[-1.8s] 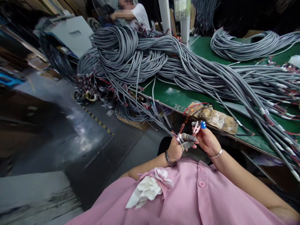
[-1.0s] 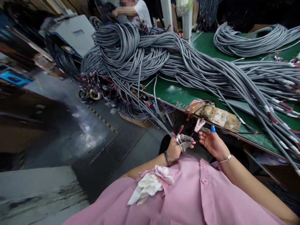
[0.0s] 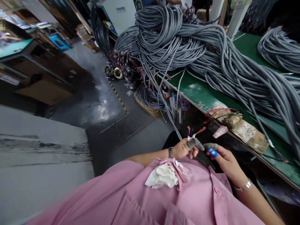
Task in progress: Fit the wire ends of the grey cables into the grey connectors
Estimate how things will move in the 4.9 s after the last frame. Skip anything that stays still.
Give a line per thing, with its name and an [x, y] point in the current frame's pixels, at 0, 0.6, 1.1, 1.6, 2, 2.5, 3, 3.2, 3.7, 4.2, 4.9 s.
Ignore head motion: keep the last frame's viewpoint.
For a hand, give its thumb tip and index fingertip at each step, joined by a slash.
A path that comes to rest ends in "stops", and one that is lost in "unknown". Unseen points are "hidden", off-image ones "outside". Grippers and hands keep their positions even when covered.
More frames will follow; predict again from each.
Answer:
grey cables with coloured wire ends: [187, 140] [194, 145] [197, 145] [198, 147] [197, 144] [195, 143] [196, 144] [197, 145] [196, 144] stops
left hand: [195, 140]/[201, 151] [207, 155]/[206, 159] [213, 153]/[208, 157] [216, 154]/[210, 155] [212, 147]/[208, 152] [209, 146]/[205, 150] [210, 147]/[206, 153] [211, 151]/[205, 157] [210, 147]/[205, 155] [211, 148]/[205, 157] [209, 146]/[204, 155]
right hand: [211, 152]/[207, 148] [215, 153]/[214, 154] [214, 150]/[213, 149] [213, 147]/[213, 149] [213, 148]/[213, 149] [211, 146]/[211, 145] [212, 145]/[211, 148] [211, 146]/[210, 147] [211, 144]/[210, 146] [210, 145]/[209, 146] [210, 145]/[208, 145]

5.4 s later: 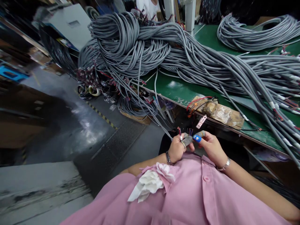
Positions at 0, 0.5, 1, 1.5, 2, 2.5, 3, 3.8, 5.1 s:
grey cables with coloured wire ends: [180, 139] [180, 140] [181, 140] [182, 140] [183, 141] [181, 137] [183, 133] stops
left hand: [191, 137]/[192, 145] [191, 137]/[189, 148] [194, 139]/[191, 149] [194, 140]/[190, 151] [195, 141]/[191, 153] [194, 140]/[191, 144] [197, 136]/[194, 141] stops
right hand: [195, 137]/[197, 140] [197, 139]/[198, 139] [196, 137]/[199, 133] [201, 134]/[201, 130] [197, 137]/[200, 132] [208, 122]/[199, 127] [209, 120]/[202, 125] [210, 118]/[201, 121] [206, 118]/[199, 121]

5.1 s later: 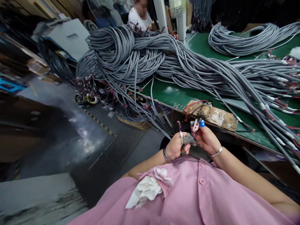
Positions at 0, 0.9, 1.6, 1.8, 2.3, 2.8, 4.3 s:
right hand: [201, 121]/[194, 124] [201, 124]/[196, 126] [201, 122]/[196, 126] [202, 122]/[199, 128] [203, 119]/[196, 124] stops

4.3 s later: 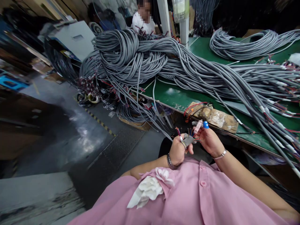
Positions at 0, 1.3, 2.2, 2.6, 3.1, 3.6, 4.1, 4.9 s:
left hand: [192, 137]/[191, 144] [189, 137]/[188, 144] [189, 135]/[189, 141] [191, 136]/[191, 143] [190, 137]/[190, 144] [193, 145]/[191, 156] [190, 140]/[189, 146] [186, 140]/[189, 146]
right hand: [204, 123]/[197, 126] [202, 124]/[197, 126] [203, 123]/[198, 125] [202, 122]/[197, 125] [208, 123]/[198, 126] [194, 140]/[195, 142] [200, 139]/[196, 141] [189, 138]/[190, 140]

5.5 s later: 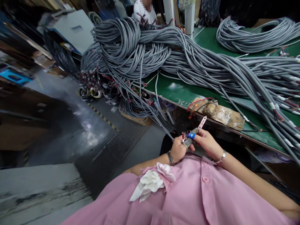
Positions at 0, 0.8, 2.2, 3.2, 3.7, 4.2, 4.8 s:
grey cables with coloured wire ends: [182, 141] [181, 140] [183, 134] [185, 138] stops
left hand: [193, 140]/[193, 147] [191, 137]/[191, 145] [195, 135]/[195, 141] [197, 139]/[197, 144] [197, 134]/[199, 141] stops
right hand: [190, 134]/[191, 138] [193, 134]/[191, 134] [210, 118]/[199, 122] [208, 121]/[201, 125] [211, 120]/[200, 124] [210, 118]/[201, 122] [209, 120]/[202, 123]

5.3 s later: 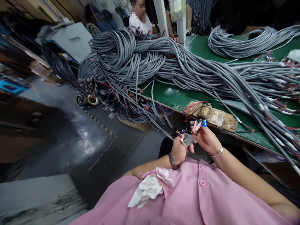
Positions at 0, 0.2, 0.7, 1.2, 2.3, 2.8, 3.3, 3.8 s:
grey cables with coloured wire ends: [181, 140] [181, 140] [180, 142] [183, 139] [184, 146] [183, 145] [179, 142] [181, 140]
left hand: [191, 137]/[192, 143] [191, 136]/[192, 144] [189, 138]/[191, 145] [190, 141]/[191, 143] [193, 149]/[192, 154] [193, 147]/[192, 153] [188, 142]/[189, 149] [190, 139]/[191, 144]
right hand: [203, 121]/[195, 125] [203, 120]/[195, 124] [202, 123]/[196, 125] [202, 122]/[196, 124] [192, 141]/[191, 140] [190, 140]/[190, 141] [192, 139]/[193, 140] [203, 126]/[196, 131]

